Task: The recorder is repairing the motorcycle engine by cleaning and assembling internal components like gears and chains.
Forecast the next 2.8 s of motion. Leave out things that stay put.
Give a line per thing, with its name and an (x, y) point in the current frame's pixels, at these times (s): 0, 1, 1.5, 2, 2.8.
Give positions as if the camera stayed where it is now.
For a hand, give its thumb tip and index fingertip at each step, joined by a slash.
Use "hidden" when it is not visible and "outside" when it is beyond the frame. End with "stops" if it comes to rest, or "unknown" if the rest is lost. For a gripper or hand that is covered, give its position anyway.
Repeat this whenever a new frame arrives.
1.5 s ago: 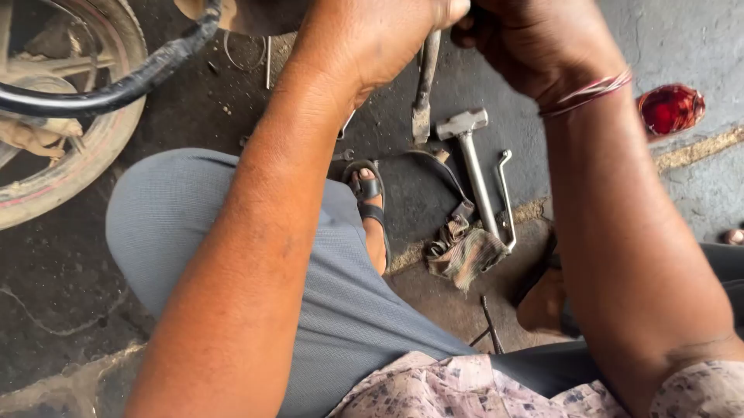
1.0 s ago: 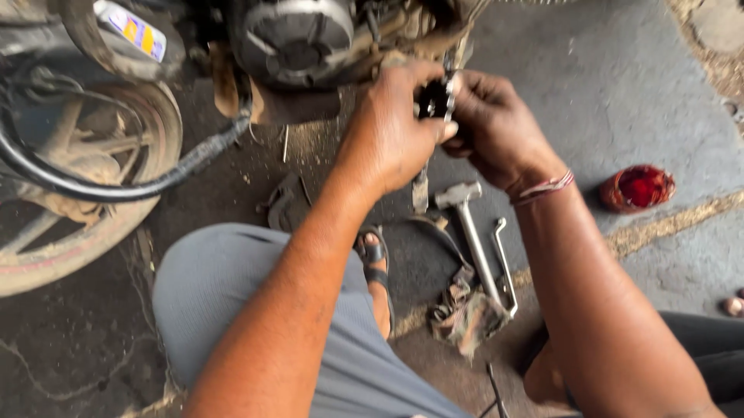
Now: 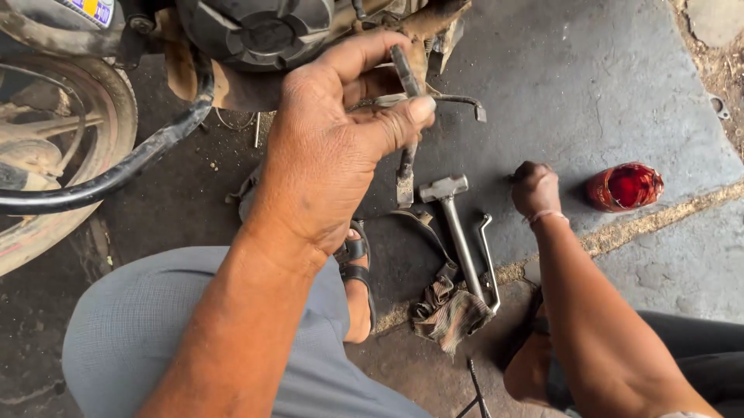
small steel sprocket: (406, 74) (585, 98) (493, 64) (491, 80) (490, 100)
dirty striped rag: (450, 316) (537, 234) (742, 43) (430, 114) (573, 68)
left hand: (435, 110)/(419, 42) (537, 189)/outside (483, 99)/outside (435, 109)/(418, 61) (473, 129)/(478, 40)
right hand: (520, 170)/(523, 169) (497, 142)/(486, 122) (689, 30)/outside (414, 123)/(431, 51) (575, 31)/(555, 14)

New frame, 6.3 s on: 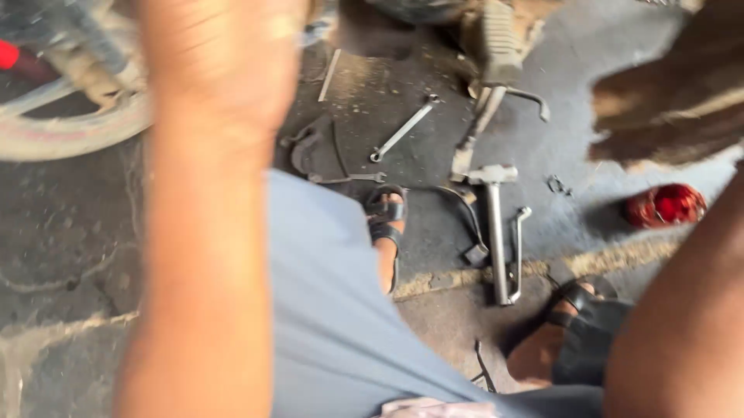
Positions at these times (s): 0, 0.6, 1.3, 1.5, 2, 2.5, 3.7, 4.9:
small steel sprocket: hidden (590, 78) (647, 102) (642, 105) (644, 100) (613, 91) hidden outside
dirty striped rag: hidden (523, 110) (527, 116) (531, 131) (549, 121) (542, 122) (537, 108) (555, 171)
left hand: (242, 3)/outside (592, 132)/(598, 25) (649, 145)/(660, 56) (647, 135)/(642, 62) (654, 132)/(639, 60) (605, 116)/(593, 105) (594, 143)/(592, 122) (718, 144)/(738, 120)

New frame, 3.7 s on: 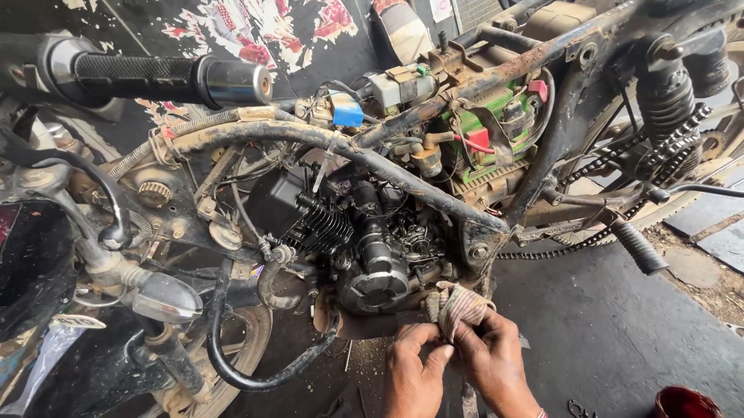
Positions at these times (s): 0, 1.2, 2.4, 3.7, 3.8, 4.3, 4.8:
small steel sprocket: hidden (460, 346) (507, 324) (482, 277) (480, 279) (473, 289) hidden
dirty striped rag: (458, 309) (507, 350) outside outside outside hidden hidden
left hand: (447, 349)/(438, 337) (445, 354)/(444, 339) (425, 344)/(412, 299) (447, 271)/(447, 262) (444, 276)/(445, 265) (429, 275)/(431, 266) (417, 260)/(403, 256)
right hand: (451, 324)/(446, 317) (527, 312)/(511, 301) (505, 319)/(502, 316) (470, 294)/(468, 258) (471, 296)/(468, 262) (468, 303)/(469, 272) (654, 234)/(651, 237)

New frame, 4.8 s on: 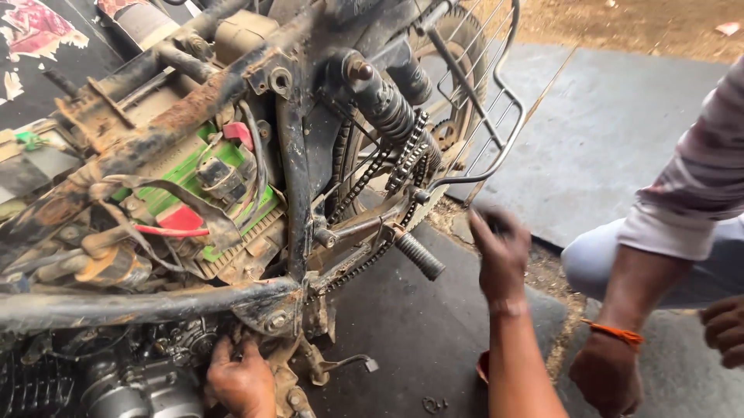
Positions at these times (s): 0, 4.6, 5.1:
motorcycle drive chain: (363, 262) (436, 262) (439, 254)
right hand: (469, 219)/(468, 220) (479, 146)/(479, 143) (471, 144)/(475, 136)

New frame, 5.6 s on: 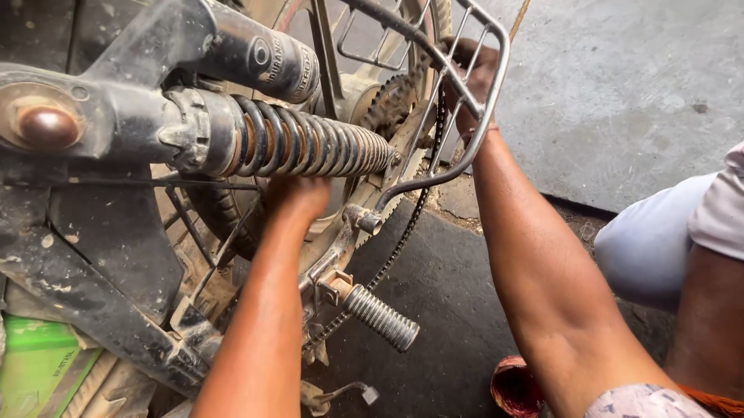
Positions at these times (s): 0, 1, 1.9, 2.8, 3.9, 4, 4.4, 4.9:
small steel sprocket: hidden hidden hidden hidden hidden hidden outside (389, 408)
motorcycle drive chain: (407, 232) (400, 234) (385, 256) (384, 246) (325, 285) (325, 285) (318, 290) (337, 265)
left hand: (346, 187)/(342, 175) (329, 180)/(322, 181) (333, 169)/(319, 153) (334, 163)/(319, 161) outside outside/(184, 415) (202, 409)/(182, 390) (223, 380)/(203, 364)
right hand: (439, 45)/(441, 42) (484, 44)/(474, 63) (451, 61)/(459, 59) (464, 81)/(467, 84) (359, 337)/(356, 338) (316, 404)/(317, 395) (363, 389)/(361, 396) (375, 384)/(378, 388)

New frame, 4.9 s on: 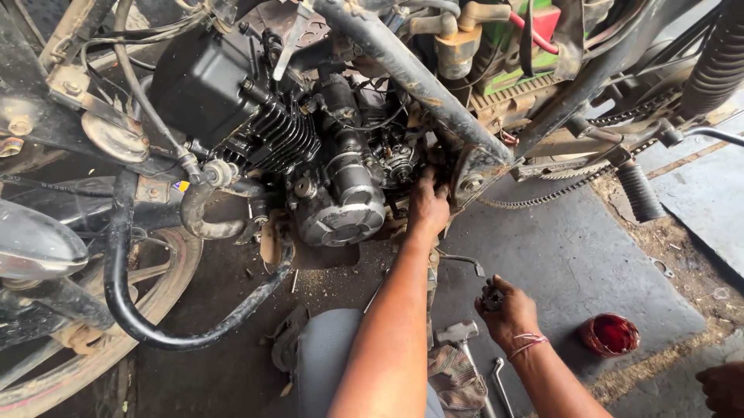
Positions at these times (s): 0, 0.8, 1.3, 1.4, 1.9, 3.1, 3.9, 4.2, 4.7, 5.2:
small steel sprocket: (492, 297) (482, 234) (473, 181) (469, 183) (461, 178) hidden hidden hidden hidden hidden
motorcycle drive chain: (558, 193) (544, 188) (566, 176) (569, 173) (571, 171) (572, 166) (573, 160) (566, 176) (569, 174) (571, 163)
left hand: (447, 185)/(436, 168) (433, 192)/(433, 170) (429, 176)/(436, 155) (427, 178)/(437, 157) (444, 173)/(446, 162) (426, 166)/(433, 161) (431, 169)/(435, 164) (415, 179)/(417, 165) (416, 180)/(414, 181) (427, 170)/(428, 168)
right hand: (499, 277)/(496, 281) (471, 264)/(476, 249) (481, 192)/(486, 179) (482, 190)/(484, 177) (465, 186)/(474, 169) (440, 205)/(452, 166) (448, 197)/(459, 167) (439, 197)/(454, 165) (430, 211)/(436, 180) (441, 202)/(446, 168)

